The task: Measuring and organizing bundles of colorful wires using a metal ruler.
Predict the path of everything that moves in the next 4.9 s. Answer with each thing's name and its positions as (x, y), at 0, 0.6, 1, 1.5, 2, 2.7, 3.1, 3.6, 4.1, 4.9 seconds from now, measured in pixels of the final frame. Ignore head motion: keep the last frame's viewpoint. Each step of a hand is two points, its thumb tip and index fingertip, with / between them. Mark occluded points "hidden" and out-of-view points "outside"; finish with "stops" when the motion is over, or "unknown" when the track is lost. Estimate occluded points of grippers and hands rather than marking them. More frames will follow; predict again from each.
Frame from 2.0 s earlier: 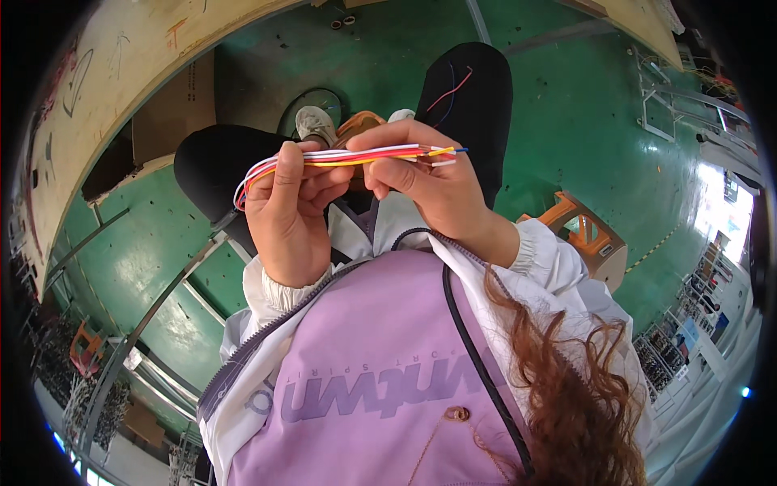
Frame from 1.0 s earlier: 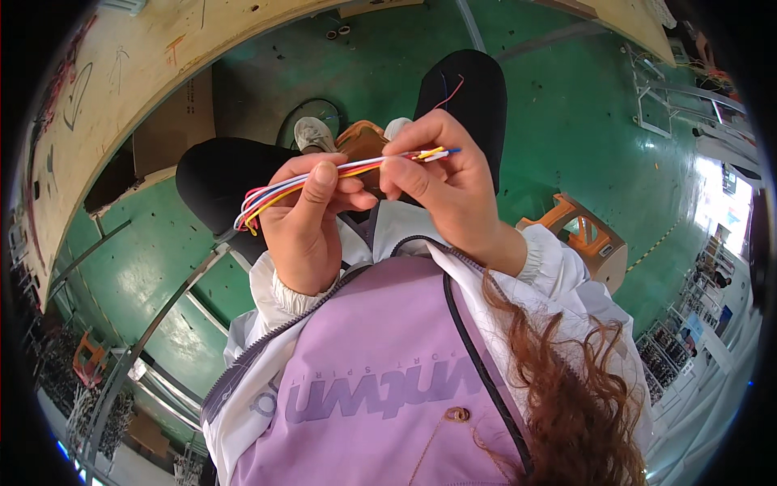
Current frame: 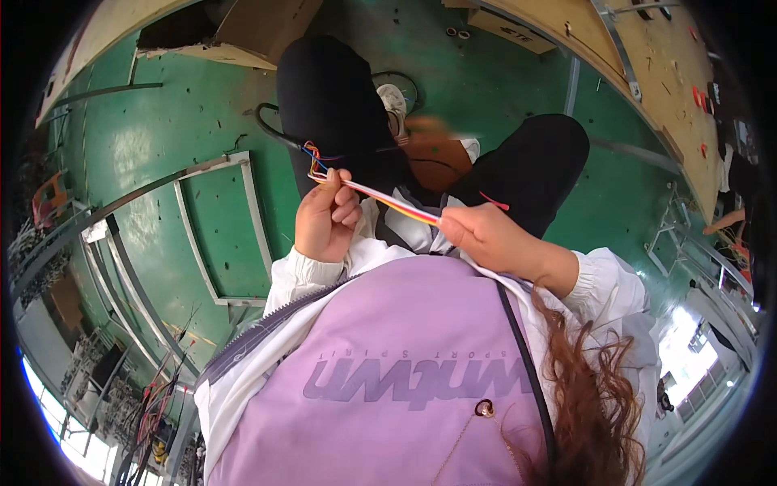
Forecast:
bundle of colorful wires: (376, 196) (375, 191) (383, 190) (395, 179) (396, 183) (392, 177) (394, 173) (412, 168) (425, 171) (439, 175)
metal ruler: (613, 36) (613, 36) outside (440, 103) (429, 178) (449, 165) (452, 177) (472, 178) (483, 183) (497, 192)
left hand: (327, 168)/(345, 175) (333, 144)/(345, 167) (340, 135)/(347, 166) (354, 138)/(374, 163) (352, 144)/(372, 168) (339, 136)/(354, 159) (335, 132)/(353, 158) (344, 127)/(365, 144) (347, 125)/(370, 142) unknown
right hand: (440, 222)/(454, 234) (461, 248)/(465, 240) (588, 51)/(597, 46) (533, 170)/(542, 181) (494, 238)/(502, 239) (478, 183)/(477, 179) (439, 196)/(435, 201) (468, 207)/(451, 203) (511, 231)/(484, 222) (526, 221)/(502, 231)

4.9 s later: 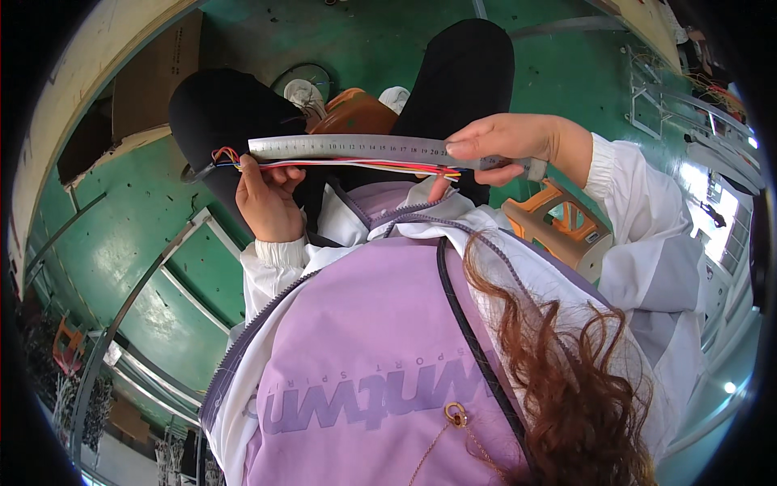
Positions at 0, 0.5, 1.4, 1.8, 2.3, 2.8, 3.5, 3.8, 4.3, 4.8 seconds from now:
metal ruler: (398, 149) (402, 153) (404, 156) (403, 155) (402, 158) (400, 153) (399, 154) (397, 154) (404, 154) (413, 142)
right hand: (456, 161)/(439, 182) (454, 162)/(437, 174) (457, 193)/(443, 189) (462, 195)/(441, 188) (467, 195)/(452, 191) (453, 180)/(449, 185) (442, 180)/(431, 179) (444, 181)/(431, 180) (448, 182)/(444, 178) (455, 175)/(452, 175)

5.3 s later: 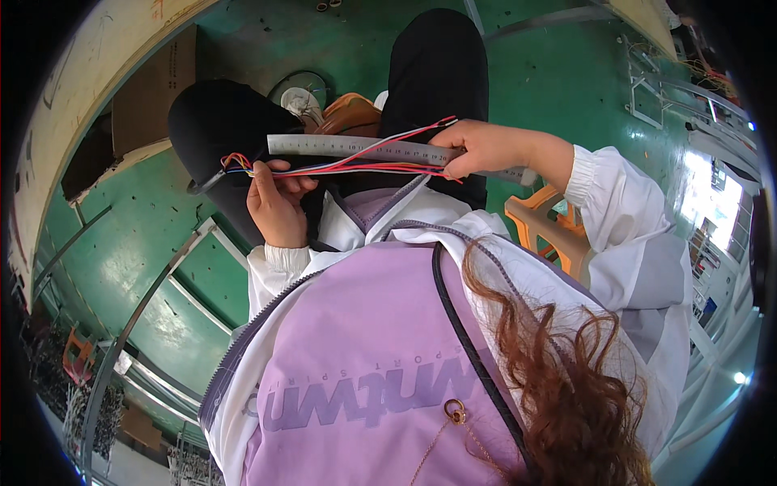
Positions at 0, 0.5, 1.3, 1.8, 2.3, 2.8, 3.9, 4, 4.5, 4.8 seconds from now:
bundle of colorful wires: (330, 169) (331, 163) (334, 164) (332, 163) (336, 168) (345, 170) (341, 167) (341, 167) (342, 159) (340, 149)
metal ruler: (407, 152) (411, 114) (401, 120) (399, 143) (397, 149) (415, 153) (410, 153) (408, 154) (401, 147) (397, 135)
left hand: (254, 165)/(285, 165) (254, 164)/(286, 165) (254, 165)/(286, 163) (262, 160)/(296, 160) (266, 161)/(294, 166) (261, 161)/(287, 163) (257, 164)/(285, 165) (260, 164)/(288, 164) (269, 154)/(294, 159) (272, 143)/(295, 151)
right hand: (449, 177)/(450, 177) (445, 155)/(441, 154) (450, 160)/(454, 161) (461, 167)/(462, 167) (460, 173)/(464, 171) (465, 179)/(468, 184) (459, 181)/(463, 181) (458, 180)/(461, 178) (452, 174)/(454, 166) (457, 139)/(446, 116)

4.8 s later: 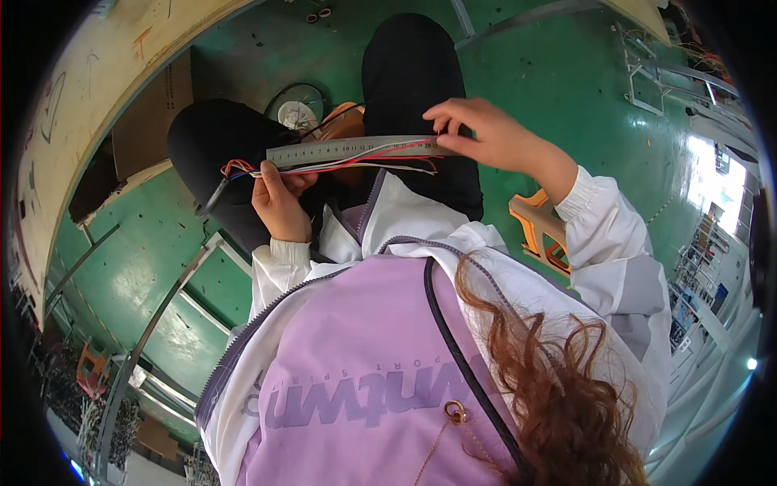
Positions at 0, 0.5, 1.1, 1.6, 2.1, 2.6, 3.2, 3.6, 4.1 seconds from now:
bundle of colorful wires: (331, 164) (333, 156) (325, 153) (323, 153) (325, 153) (330, 155) (329, 132) stops
metal ruler: (386, 147) (388, 135) (386, 128) (387, 126) (388, 124) (384, 121) (384, 100) (389, 94) (391, 98)
left hand: (265, 163)/(288, 169) (265, 153)/(287, 162) (258, 156)/(280, 163) (255, 157)/(278, 166) (257, 156)/(280, 167) (262, 158)/(283, 169) (263, 138)/(286, 147) (267, 131)/(291, 140) (269, 131)/(293, 136)
right hand: (446, 146)/(434, 123) (433, 166)/(433, 157) (412, 166)/(411, 149) (403, 140)/(394, 145) (408, 141)/(397, 142) (419, 135)/(410, 138) (426, 101)/(422, 103) (429, 99)/(428, 96) (430, 102)/(423, 106)

